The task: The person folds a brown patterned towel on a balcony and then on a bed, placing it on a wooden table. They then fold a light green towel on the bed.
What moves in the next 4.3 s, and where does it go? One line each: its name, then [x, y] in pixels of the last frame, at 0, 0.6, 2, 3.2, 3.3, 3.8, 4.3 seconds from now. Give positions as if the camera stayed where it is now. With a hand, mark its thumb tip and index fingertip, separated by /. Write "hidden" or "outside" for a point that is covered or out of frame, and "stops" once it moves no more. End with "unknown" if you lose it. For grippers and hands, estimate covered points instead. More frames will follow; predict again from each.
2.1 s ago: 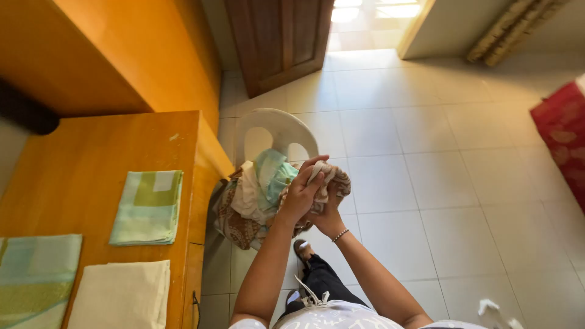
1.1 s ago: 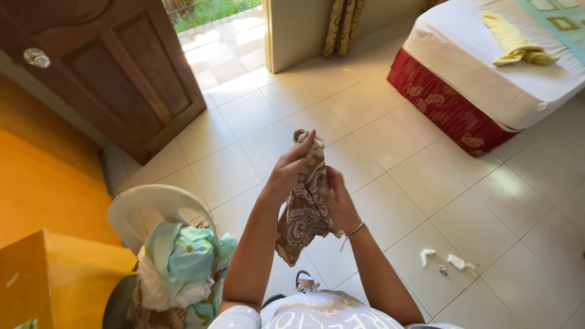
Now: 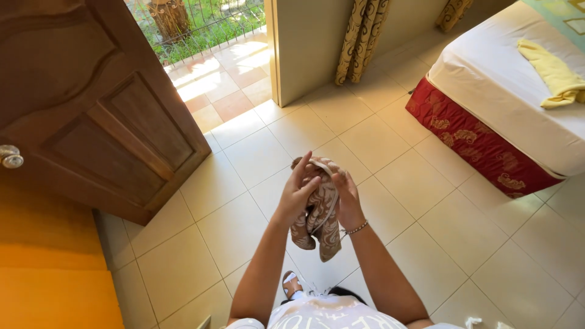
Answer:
brown patterned towel: [320, 208] [295, 150] [268, 60] [225, 17] [226, 14] outside outside
left hand: [318, 179]/[314, 154] [296, 133]/[289, 120] [263, 37]/[260, 38] [219, 1]/[220, 4] [219, 1]/[220, 4] outside/[170, 0] outside
right hand: [337, 172]/[328, 163] [308, 117]/[300, 119] [268, 26]/[264, 30] outside outside outside outside

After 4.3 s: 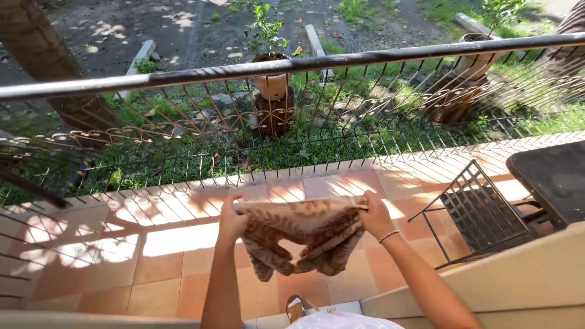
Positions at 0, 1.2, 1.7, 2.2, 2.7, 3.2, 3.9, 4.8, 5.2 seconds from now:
brown patterned towel: [303, 228] [280, 250] [302, 214] [331, 197] [331, 197] [302, 190] [315, 190] [343, 201] [330, 201]
left hand: [254, 214]/[243, 196] [268, 200]/[276, 203] [293, 179]/[296, 181] [316, 161]/[319, 163] [318, 158]/[320, 159] [270, 153]/[270, 152] [252, 179]/[246, 174] [341, 168]/[341, 169] [332, 157]/[332, 157]
right hand: [360, 207]/[369, 198] [280, 218]/[270, 211] [317, 199]/[310, 195] [337, 182]/[335, 176] [329, 174]/[334, 166] [348, 184]/[349, 182] [341, 148]/[336, 148] [347, 169]/[337, 157] [339, 163]/[334, 148]

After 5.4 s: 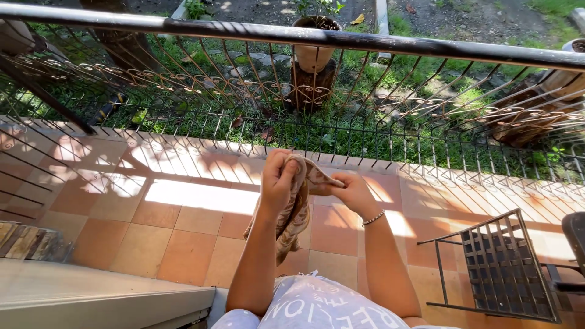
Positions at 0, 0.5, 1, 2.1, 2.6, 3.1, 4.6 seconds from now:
brown patterned towel: [294, 206] [321, 201] [320, 215] [313, 208] [304, 231] [300, 218] [302, 228]
left hand: [295, 163]/[296, 168] [294, 170]/[298, 171] [335, 165]/[335, 160] [269, 168]/[275, 154] [209, 140]/[213, 138] [279, 149]/[285, 150] [315, 179]/[313, 176]
right hand: [324, 190]/[321, 184] [347, 154]/[342, 156] [341, 162]/[334, 159] [356, 176]/[351, 173] [433, 165]/[430, 160] [355, 147]/[349, 145] [328, 182]/[329, 169]

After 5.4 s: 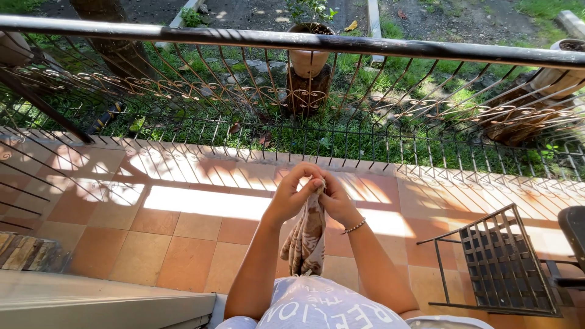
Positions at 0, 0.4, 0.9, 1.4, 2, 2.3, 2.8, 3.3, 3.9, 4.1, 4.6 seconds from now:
brown patterned towel: [306, 236] [317, 232] [312, 212] [301, 225] [295, 232] [297, 231] [303, 224] [294, 232] [295, 220] [297, 199] [270, 199]
left hand: [320, 182]/[319, 179] [312, 169]/[311, 168] [314, 173]/[313, 163] [302, 171]/[303, 158] [301, 173]/[298, 160] [297, 173]/[296, 168] [300, 171]/[300, 170] [297, 172]/[298, 168] [298, 171]/[303, 160] [261, 153]/[262, 140] [164, 147]/[164, 135]
right hand: [315, 191]/[311, 175] [321, 175]/[320, 169] [319, 173]/[322, 170] [310, 180]/[310, 182] [307, 180]/[310, 184] [304, 184]/[306, 183] [304, 186]/[309, 184] [304, 191]/[305, 185] [310, 205]/[310, 190] [343, 207]/[344, 199] [367, 188]/[369, 185]

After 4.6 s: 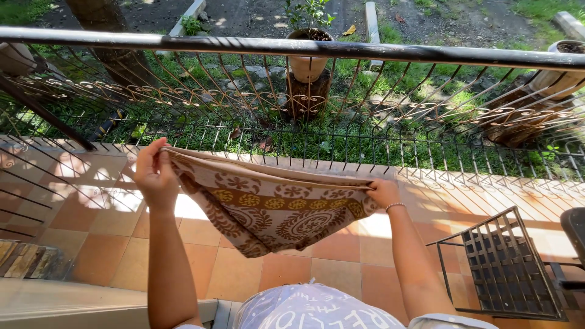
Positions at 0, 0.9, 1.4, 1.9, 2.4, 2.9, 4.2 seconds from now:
brown patterned towel: [270, 203] [247, 201] [279, 190] [298, 188] [321, 214] [311, 213] [314, 212]
left hand: [164, 153]/[164, 142] [101, 173]/[101, 165] [131, 164]/[133, 155] [143, 180]/[135, 172] [314, 152]/[313, 152] [314, 154]/[318, 142] [317, 162]/[317, 154]
right hand: [367, 190]/[369, 188] [380, 165]/[377, 161] [409, 133]/[409, 127] [454, 148]/[460, 144] [335, 152]/[336, 142] [326, 157]/[320, 148] [324, 163]/[319, 157]

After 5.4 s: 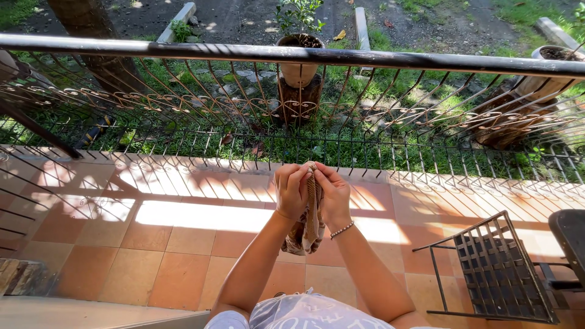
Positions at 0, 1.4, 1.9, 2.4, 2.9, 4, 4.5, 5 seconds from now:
brown patterned towel: [306, 219] [272, 188] [275, 178] [291, 179] [301, 239] outside outside outside
left hand: [308, 173]/[306, 166] [226, 139]/[227, 135] [220, 132]/[221, 121] [258, 141]/[264, 131] [324, 190]/[332, 183] outside unknown
right hand: [318, 172]/[316, 164] [335, 185]/[334, 184] [340, 153]/[333, 154] [335, 194]/[326, 181] [331, 204]/[327, 196] outside unknown

